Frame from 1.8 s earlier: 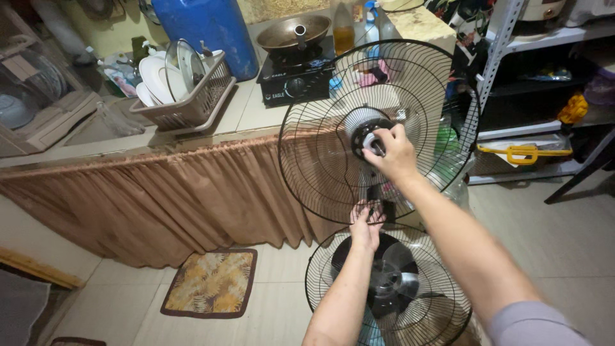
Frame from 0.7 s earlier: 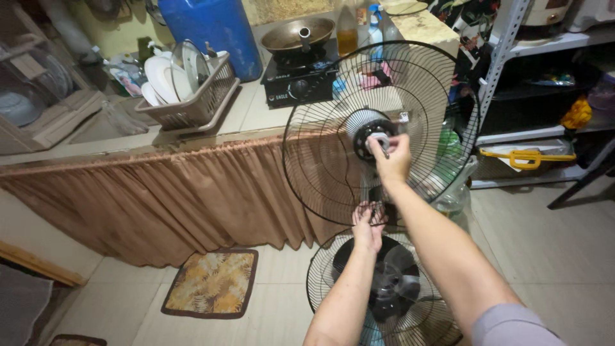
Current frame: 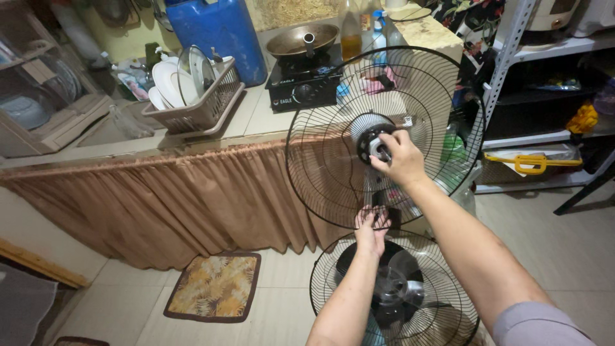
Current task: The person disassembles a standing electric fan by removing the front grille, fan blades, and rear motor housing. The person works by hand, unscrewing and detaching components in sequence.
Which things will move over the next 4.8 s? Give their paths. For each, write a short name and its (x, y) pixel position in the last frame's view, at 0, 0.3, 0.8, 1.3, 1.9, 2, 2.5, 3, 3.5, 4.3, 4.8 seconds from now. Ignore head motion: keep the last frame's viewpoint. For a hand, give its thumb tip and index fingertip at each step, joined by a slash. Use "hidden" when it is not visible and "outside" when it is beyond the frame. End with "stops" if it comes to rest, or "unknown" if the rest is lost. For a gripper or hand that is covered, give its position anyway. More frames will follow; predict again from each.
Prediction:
clear plastic fan blade: (392, 286) (392, 286) (392, 286) (392, 286) (392, 286) (395, 288) (388, 288) (384, 290) (383, 287) (397, 284) (425, 308)
left hand: (370, 213)/(367, 207) (370, 213)/(368, 206) (371, 215)/(368, 209) (373, 217)/(368, 211) (382, 266)/(378, 256) (386, 285)/(381, 272) (377, 308)/(366, 287) (365, 301)/(360, 299) (384, 311)/(368, 308) (389, 303)/(375, 305) (405, 338)/(382, 335)
right hand: (372, 159)/(382, 138) (369, 147)/(393, 142) (371, 149)/(394, 147) (374, 161)/(393, 141) (402, 268)/(403, 256) (406, 288)/(403, 272) (412, 307)/(412, 281) (417, 283)/(423, 281) (420, 294)/(427, 286) (432, 278)/(438, 284) (488, 329)/(483, 331)

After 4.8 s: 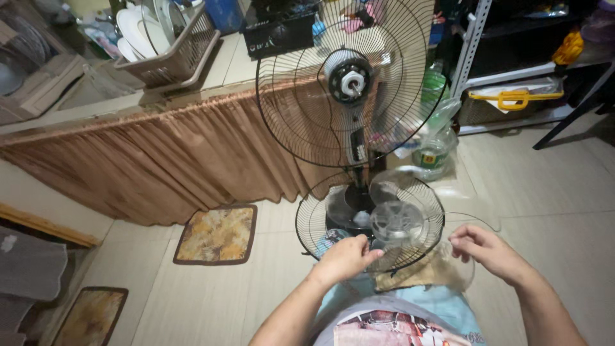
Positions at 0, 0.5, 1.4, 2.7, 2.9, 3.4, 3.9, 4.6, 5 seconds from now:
clear plastic fan blade: (397, 225) (376, 148) (363, 91) (361, 91) (362, 90) (361, 87) (359, 86) (357, 81) (357, 80)
left hand: (380, 254)/(362, 254) (364, 198)/(342, 195) (348, 130)/(330, 128) (349, 124)/(335, 112) (355, 107)/(340, 103) (355, 105)/(343, 104) (355, 104)/(342, 101) (352, 97)/(338, 97) (354, 98)/(343, 99)
right hand: (456, 241)/(453, 244) (435, 185)/(445, 165) (401, 111)/(400, 106) (400, 111)/(399, 107) (401, 111)/(400, 106) (381, 105)/(396, 73) (376, 101)/(387, 66) stops

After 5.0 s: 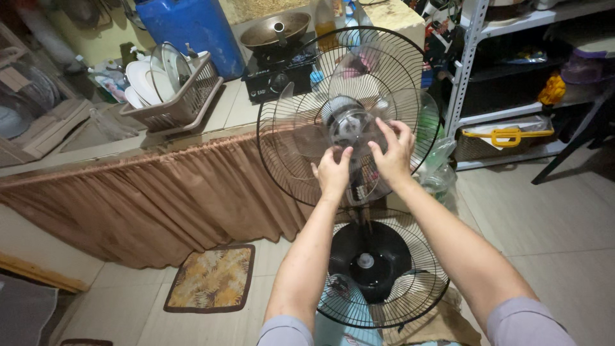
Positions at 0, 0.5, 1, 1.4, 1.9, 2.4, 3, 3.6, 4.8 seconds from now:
round grey blade cap: (365, 260) (365, 260) (365, 260) (365, 260) (365, 260) (365, 260) (365, 260) (366, 261) (362, 144)
left hand: (351, 148)/(340, 148) (350, 148)/(338, 148) (342, 156)/(333, 154) (357, 144)/(358, 132) (356, 138)/(355, 131) (356, 139)/(356, 133) (358, 213)/(361, 203) (364, 269)/(359, 265) (356, 155)/(352, 146)
right hand: (371, 146)/(378, 121) (368, 147)/(374, 119) (366, 146)/(373, 119) (365, 147)/(372, 119) (365, 145)/(372, 119) (365, 143)/(370, 118) (375, 200)/(372, 190) (368, 265)/(363, 252) (361, 155)/(366, 141)

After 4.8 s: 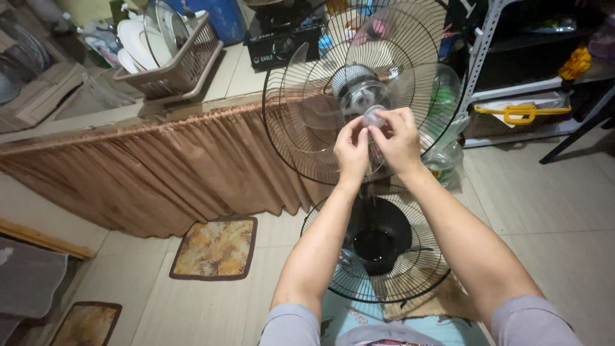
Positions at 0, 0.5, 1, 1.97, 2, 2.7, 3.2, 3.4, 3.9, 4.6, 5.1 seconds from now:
left hand: (365, 128)/(361, 118) (355, 141)/(351, 129) (354, 149)/(345, 133) (361, 123)/(347, 97) (361, 124)/(347, 97) (354, 133)/(346, 113) (332, 125)/(301, 111) (328, 117)/(293, 107) (312, 127)/(278, 124) (349, 110)/(335, 86) (329, 112)/(299, 97)
right hand: (371, 129)/(377, 114) (367, 125)/(374, 112) (366, 126)/(372, 112) (369, 126)/(367, 113) (370, 125)/(368, 111) (370, 128)/(365, 116) (374, 131)/(366, 120) (373, 131)/(364, 124) (373, 130)/(365, 116) stops

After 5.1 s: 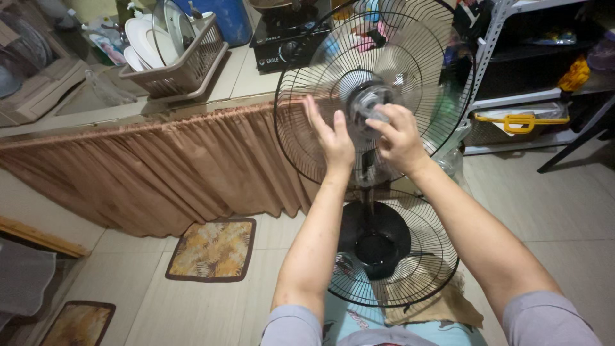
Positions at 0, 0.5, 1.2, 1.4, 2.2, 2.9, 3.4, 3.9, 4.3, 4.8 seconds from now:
left hand: (339, 113)/(309, 97) (355, 118)/(339, 100) (319, 135)/(291, 134) (337, 119)/(320, 108) (318, 122)/(292, 114) (320, 128)/(290, 131) (349, 100)/(328, 88) (388, 80)/(364, 59) (446, 100)/(432, 81) (469, 136)/(457, 105)
right hand: (383, 138)/(373, 121) (381, 135)/(378, 119) (375, 130)/(386, 111) (375, 136)/(373, 119) (379, 130)/(383, 113) (374, 126)/(382, 112) (379, 133)/(370, 119) (379, 132)/(374, 123) (377, 135)/(365, 119) (377, 141)/(359, 124)

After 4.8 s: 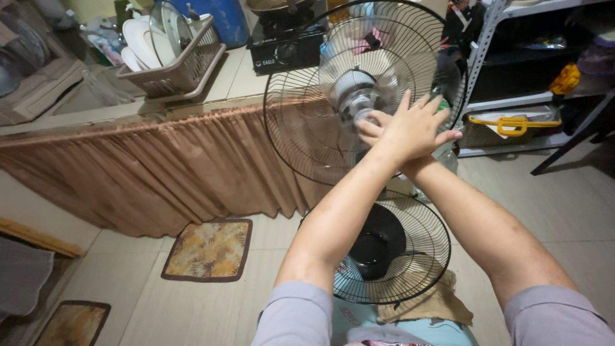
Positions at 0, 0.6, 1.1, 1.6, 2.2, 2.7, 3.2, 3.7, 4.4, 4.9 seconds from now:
front fan grille with black center disc: (369, 248) (369, 248) (373, 250) (379, 252) (406, 210) (412, 189) (421, 239) (451, 225) (402, 139) (380, 111)
left hand: (461, 137)/(450, 106) (342, 239)/(340, 228) (376, 309)/(372, 301) (373, 271)/(355, 273) (274, 204)/(290, 208) (288, 225)/(301, 228) (361, 258)/(342, 249) (331, 199)/(328, 211) (268, 140)/(277, 156) (278, 106)/(261, 108)
right hand: (372, 141)/(354, 124) (415, 226)/(414, 214) (442, 250)/(436, 238) (452, 224)/(446, 218) (475, 223)/(465, 214) (495, 208)/(473, 211) (499, 172)/(496, 175) (439, 175)/(451, 160) (483, 137)/(489, 122) (458, 105)/(462, 94)

